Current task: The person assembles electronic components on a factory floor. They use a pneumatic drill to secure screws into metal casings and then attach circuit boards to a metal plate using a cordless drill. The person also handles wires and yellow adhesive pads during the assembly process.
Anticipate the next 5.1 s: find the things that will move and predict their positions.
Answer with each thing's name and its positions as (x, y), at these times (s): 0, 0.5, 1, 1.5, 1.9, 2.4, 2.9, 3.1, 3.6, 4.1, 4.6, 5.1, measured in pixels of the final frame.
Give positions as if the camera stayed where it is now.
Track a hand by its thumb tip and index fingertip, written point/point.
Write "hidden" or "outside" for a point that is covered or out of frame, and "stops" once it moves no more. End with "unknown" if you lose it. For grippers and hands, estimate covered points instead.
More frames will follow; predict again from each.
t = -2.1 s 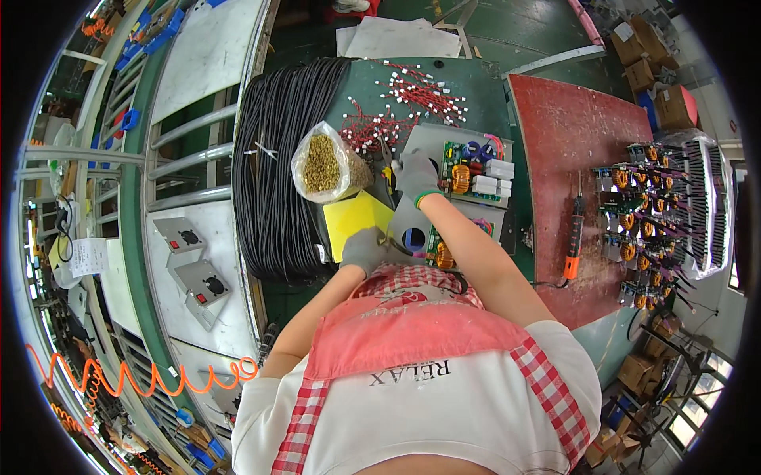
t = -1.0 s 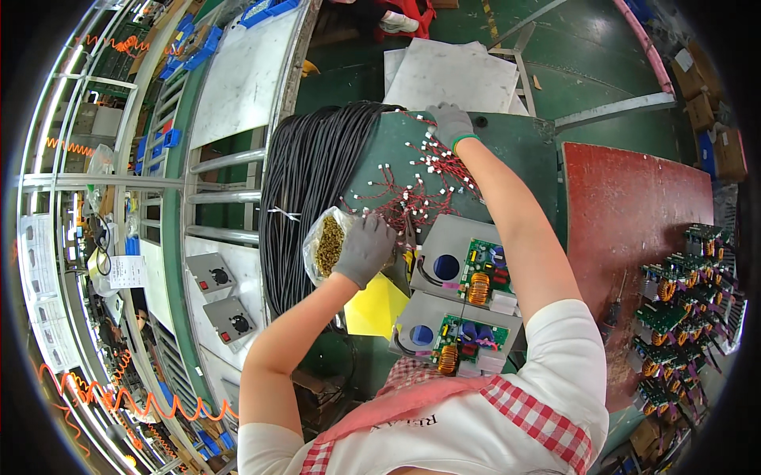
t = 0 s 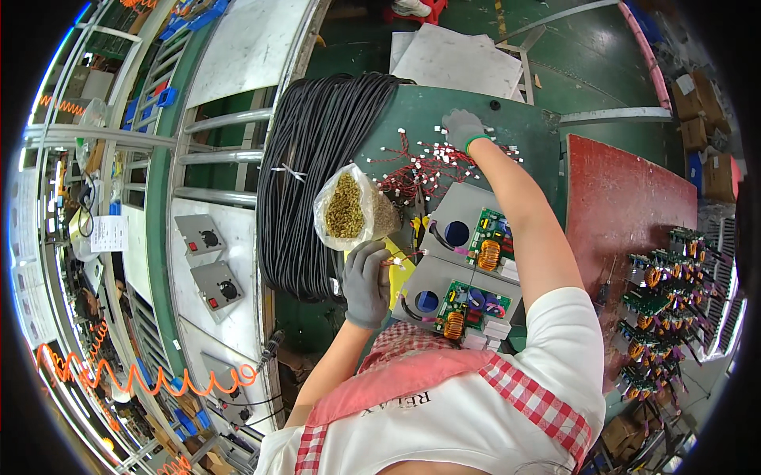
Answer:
bunch of red wires with white connectors: (391, 261) (375, 272) (377, 281) (372, 283) (371, 286) (381, 289) (378, 309) (377, 315) (375, 306) (364, 310) (362, 312) (371, 312)
red wire with white connectors: (444, 131) (465, 128) (476, 174) (540, 221) (538, 211) (514, 224) (485, 240) stops
red wire with white connectors: hidden hidden hidden hidden hidden hidden (378, 273) (380, 271) (386, 262) stops
red wire with white connectors: hidden hidden hidden hidden hidden hidden (374, 338) (375, 341) (440, 307) (454, 302) (449, 305) (449, 306)
left hand: (388, 260)/(384, 251) (360, 274)/(369, 271) (368, 286)/(377, 284) (363, 289)/(374, 287) (363, 292)/(375, 290) (373, 294)/(386, 292) (385, 313)/(393, 311) (386, 317)/(390, 315) (375, 308)/(380, 309) (359, 306)/(363, 309) (357, 308)/(357, 315) (366, 308)/(366, 313)
right hand: (450, 136)/(447, 126) (460, 125)/(464, 117) (487, 161)/(474, 147) (497, 227)/(492, 221) (496, 226)/(494, 218) (461, 221)/(459, 210) (406, 325)/(373, 280) (395, 326)/(380, 294) (452, 300)/(454, 291) (467, 300)/(469, 295) stops

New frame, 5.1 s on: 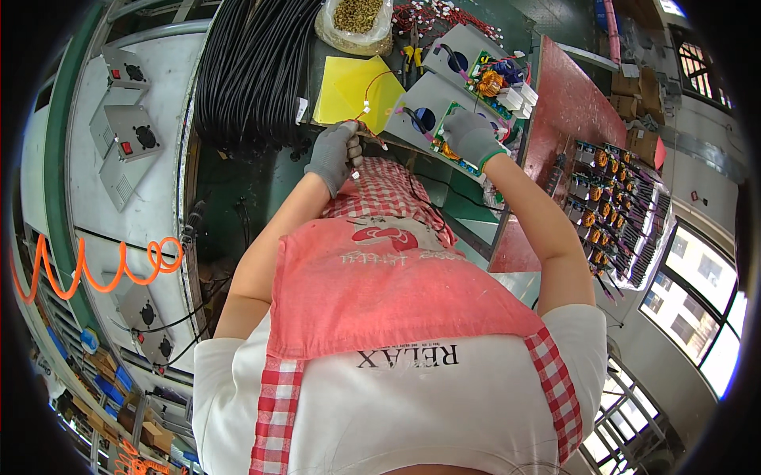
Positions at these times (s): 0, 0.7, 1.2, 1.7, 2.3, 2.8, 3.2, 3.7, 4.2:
bunch of red wires with white connectors: (360, 127) (381, 115) (410, 143) (408, 147) (392, 148) (389, 147) (393, 149) (410, 142) (422, 159)
red wire with white connectors: (447, 128) (486, 125) stops
red wire with white connectors: hidden (415, 115) (480, 117) (468, 75) (455, 65) (456, 69) (456, 74) (472, 68) (492, 61)
left hand: (353, 122)/(354, 128) (372, 118)/(386, 115) (433, 151)/(435, 150) (423, 157)/(423, 156) (405, 159)/(408, 157) (403, 158)/(405, 157) (409, 157)/(411, 158) (419, 149)/(428, 149) (424, 178)/(428, 171)
right hand: (453, 134)/(454, 130) (434, 125)/(425, 110) (482, 112)/(467, 104) (470, 71)/(463, 63) (471, 72)/(467, 67) (468, 75)/(467, 74) (465, 77)/(465, 75) (452, 89)/(444, 80) (439, 151)/(430, 148)

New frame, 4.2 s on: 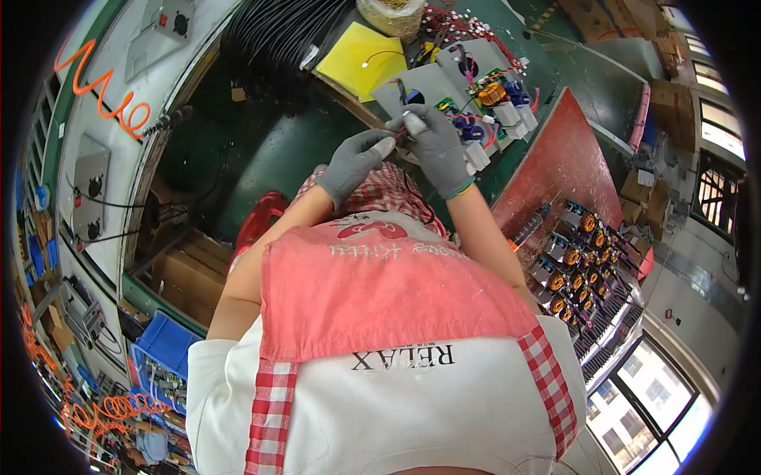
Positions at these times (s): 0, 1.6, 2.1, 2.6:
bunch of red wires with white connectors: (397, 135) (429, 123) (411, 113) (443, 120)
left hand: (387, 141)/(396, 141) (307, 167)/(316, 166) (390, 156)/(394, 151) (418, 159)/(420, 157)
right hand: (412, 115)/(404, 112) (429, 121)/(426, 120) (423, 116)/(423, 108) (528, 107)/(523, 110)

